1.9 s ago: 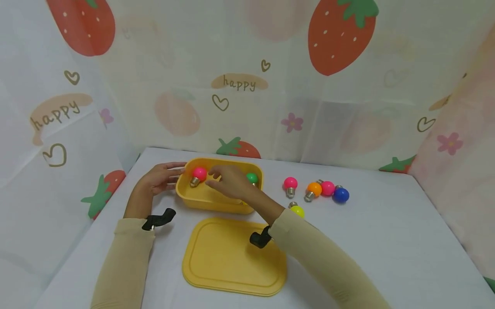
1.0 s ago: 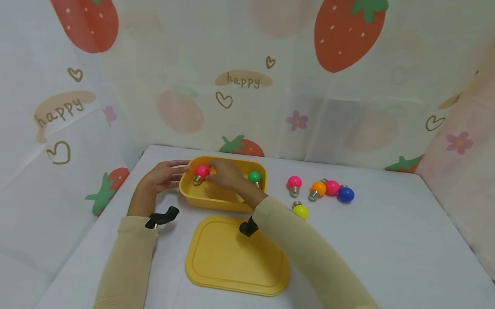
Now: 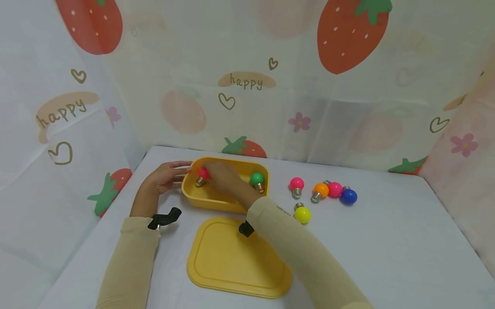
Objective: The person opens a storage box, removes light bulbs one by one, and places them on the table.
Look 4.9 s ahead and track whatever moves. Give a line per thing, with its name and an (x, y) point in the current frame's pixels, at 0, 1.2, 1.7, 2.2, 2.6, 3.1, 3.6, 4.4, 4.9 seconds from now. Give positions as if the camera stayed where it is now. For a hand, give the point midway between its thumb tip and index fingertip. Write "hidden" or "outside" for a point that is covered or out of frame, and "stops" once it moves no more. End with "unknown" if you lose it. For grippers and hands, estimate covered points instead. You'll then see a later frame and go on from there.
pink light bulb: (203, 175) (218, 178) (234, 176) (249, 182) (265, 188) (287, 195) (305, 194) (329, 202) (333, 209)
right hand: (205, 175) (215, 178) (231, 176) (244, 180) (258, 185) (276, 192) (291, 191) (312, 198) (316, 204)

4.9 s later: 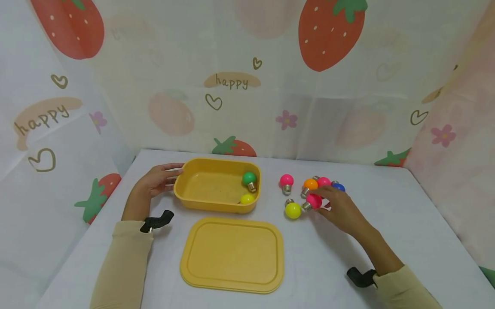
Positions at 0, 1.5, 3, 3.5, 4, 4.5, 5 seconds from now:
pink light bulb: (313, 202) (319, 225) stops
green light bulb: (250, 180) (250, 180) (250, 180) (250, 180) (245, 180) (239, 181) (244, 177)
right hand: (305, 199) (312, 198) (252, 166) (237, 172) (238, 176) (236, 181) (241, 177)

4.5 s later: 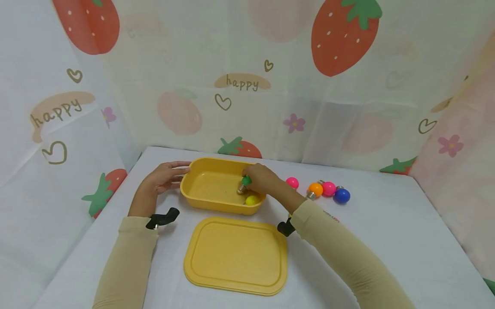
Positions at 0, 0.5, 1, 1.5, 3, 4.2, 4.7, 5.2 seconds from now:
green light bulb: (246, 182) (251, 178) (264, 176) (283, 180) (332, 195) (340, 203) (340, 209) (339, 212)
right hand: (241, 181) (247, 177) (259, 175) (278, 179) (322, 192) (330, 199) (330, 204) (331, 204)

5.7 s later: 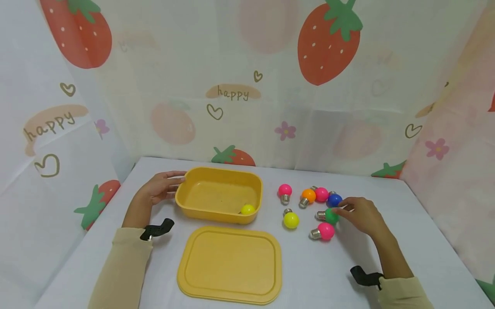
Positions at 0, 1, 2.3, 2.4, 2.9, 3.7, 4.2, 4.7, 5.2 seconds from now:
yellow light bulb: (247, 209) (247, 209) (247, 209) (247, 209) (247, 209) (247, 209) (243, 208) (242, 208) (238, 201)
right hand: (326, 205) (319, 197) (264, 195) (258, 195) (239, 196) (238, 202) (239, 207) (237, 207) (232, 200)

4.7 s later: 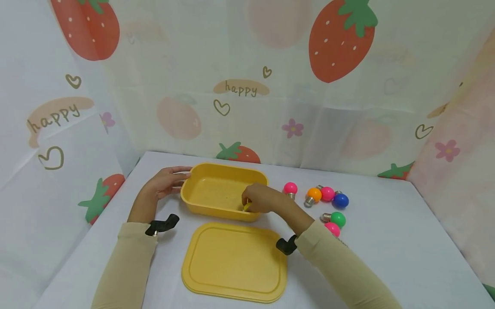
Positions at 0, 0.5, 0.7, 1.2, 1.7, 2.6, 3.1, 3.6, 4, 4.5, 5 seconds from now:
yellow light bulb: (247, 206) (243, 199) (246, 196) (259, 199) (281, 203) (313, 210) (319, 210) (331, 209) (338, 206) (350, 204) (359, 213)
right hand: (242, 206) (237, 198) (239, 196) (251, 198) (272, 199) (302, 206) (308, 205) (319, 201) (327, 199) (338, 198) (345, 206)

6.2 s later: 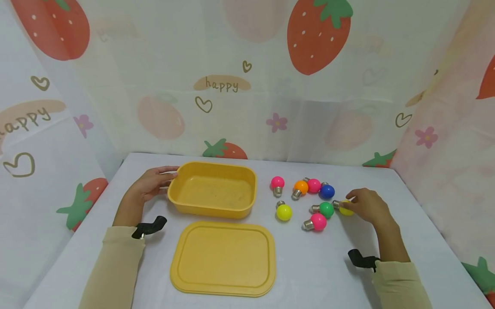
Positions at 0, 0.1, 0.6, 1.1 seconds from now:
right hand: (334, 200) (336, 199) (343, 192) (341, 176)

